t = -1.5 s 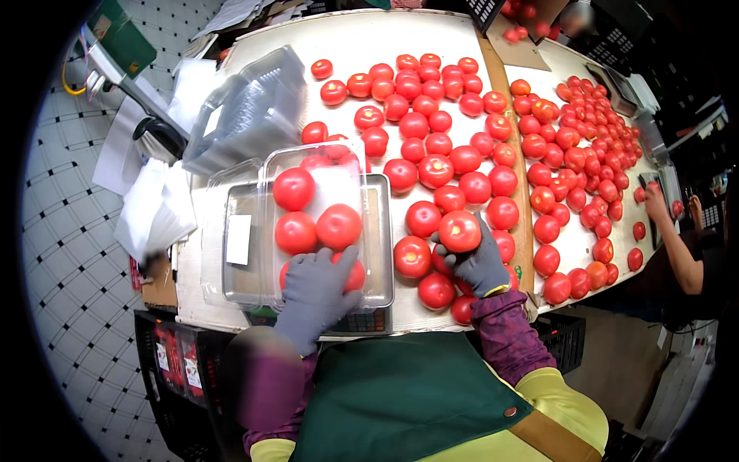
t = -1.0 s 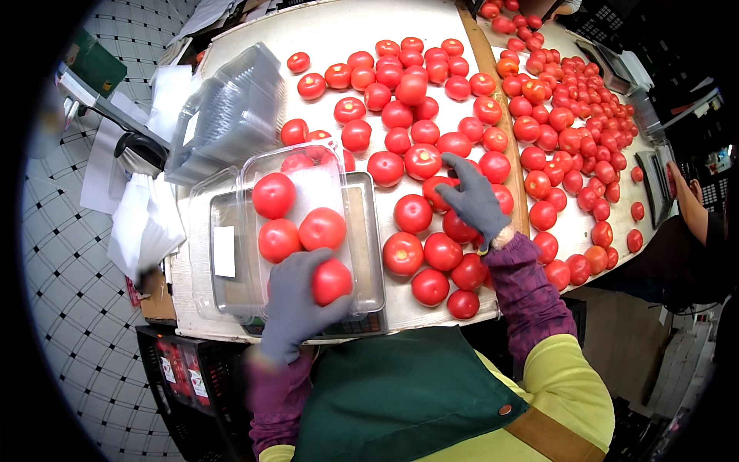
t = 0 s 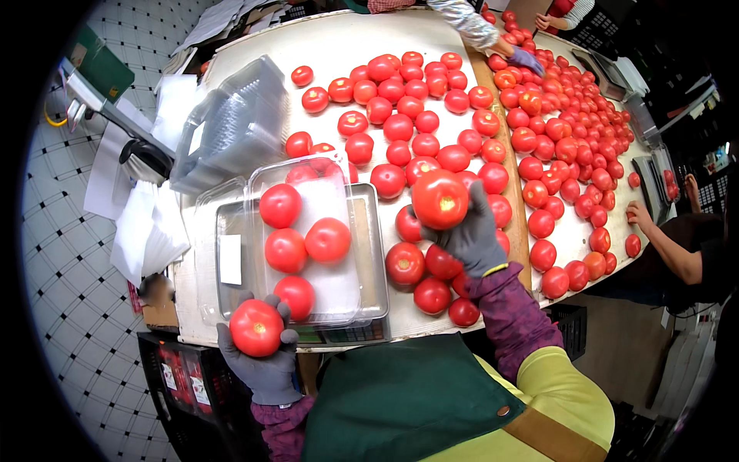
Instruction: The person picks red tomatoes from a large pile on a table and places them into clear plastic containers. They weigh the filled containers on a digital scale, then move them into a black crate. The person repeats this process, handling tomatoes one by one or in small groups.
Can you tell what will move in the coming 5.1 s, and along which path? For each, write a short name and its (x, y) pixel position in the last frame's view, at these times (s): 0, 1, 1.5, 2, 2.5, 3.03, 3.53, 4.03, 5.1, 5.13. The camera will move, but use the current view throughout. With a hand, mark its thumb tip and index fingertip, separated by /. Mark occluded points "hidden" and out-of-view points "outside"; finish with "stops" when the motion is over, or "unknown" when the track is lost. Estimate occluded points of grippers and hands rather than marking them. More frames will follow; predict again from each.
red tomato: (256, 328) (333, 286) stops
red tomato: (440, 199) (443, 270) (463, 229) (448, 225) stops
red tomato: (454, 158) (454, 158) (454, 158) (454, 158) (453, 160) (467, 151) (457, 256) (441, 293) (323, 220) (319, 219)
red tomato: (328, 240) (328, 240) (328, 240) (328, 240) (328, 240) (328, 240) (328, 240) (337, 229) (389, 115) (389, 115)
left hand: (215, 325)/(244, 294) (194, 340)/(187, 316) (247, 320)/(239, 301) (296, 316)/(288, 284) (306, 315)/(296, 278) (311, 311)/(297, 279) (278, 296)/(271, 274) (350, 250)/(346, 215) (336, 233)/(331, 194) (332, 235)/(323, 195)
right hand: (474, 184)/(430, 177) (457, 237)/(426, 239) (469, 221)/(467, 206) (465, 194)/(464, 191) (459, 171)/(465, 149) (486, 137)/(458, 142) (445, 262)/(458, 224) (476, 279)/(442, 266) (505, 186)/(512, 175) (498, 185)/(506, 171)

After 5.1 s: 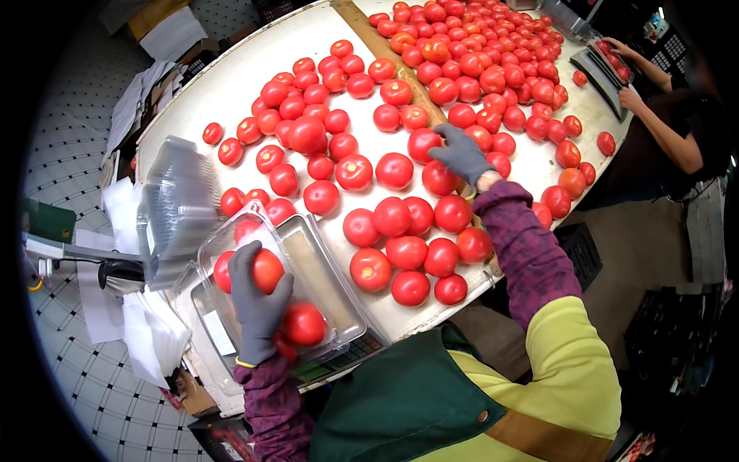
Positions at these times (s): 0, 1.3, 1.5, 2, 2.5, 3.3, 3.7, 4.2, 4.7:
clear plastic clamshell container: (242, 295) (242, 295) (242, 295) (262, 300) (280, 273) (297, 237) (232, 292) outside outside
red tomato: (304, 325) (304, 325) (304, 325) (304, 325) (304, 325) (320, 291) (258, 374) hidden hidden
red tomato: (264, 270) (271, 270) (271, 270) (271, 270) (271, 270) (278, 256) (216, 347) hidden hidden
red tomato: (425, 144) (373, 289) (368, 228) (278, 192) stops
left hand: (284, 278)/(258, 247) (237, 398)/(217, 388) (213, 406)/(209, 399) (209, 367)/(210, 336) (286, 322)/(265, 297) (294, 355)/(275, 340) (260, 401)/(238, 370) outside outside
right hand: (433, 150)/(436, 131) (396, 271)/(370, 264) (417, 238)/(393, 246) (353, 319)/(352, 330) (349, 333)/(353, 337) (279, 159)/(286, 168) (186, 270)/(174, 244) outside (175, 309)/(173, 308)

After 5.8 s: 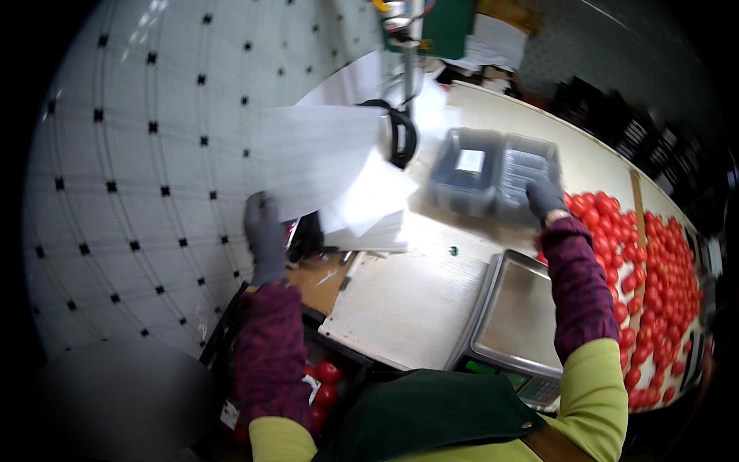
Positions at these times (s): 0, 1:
clear plastic clamshell container: (497, 173) (527, 295)
white foam liner sheet: (318, 159) (558, 304)
left hand: (269, 196)/(272, 195) (535, 365)/(538, 350)
right hand: (532, 189)/(528, 187) (549, 376)/(562, 354)

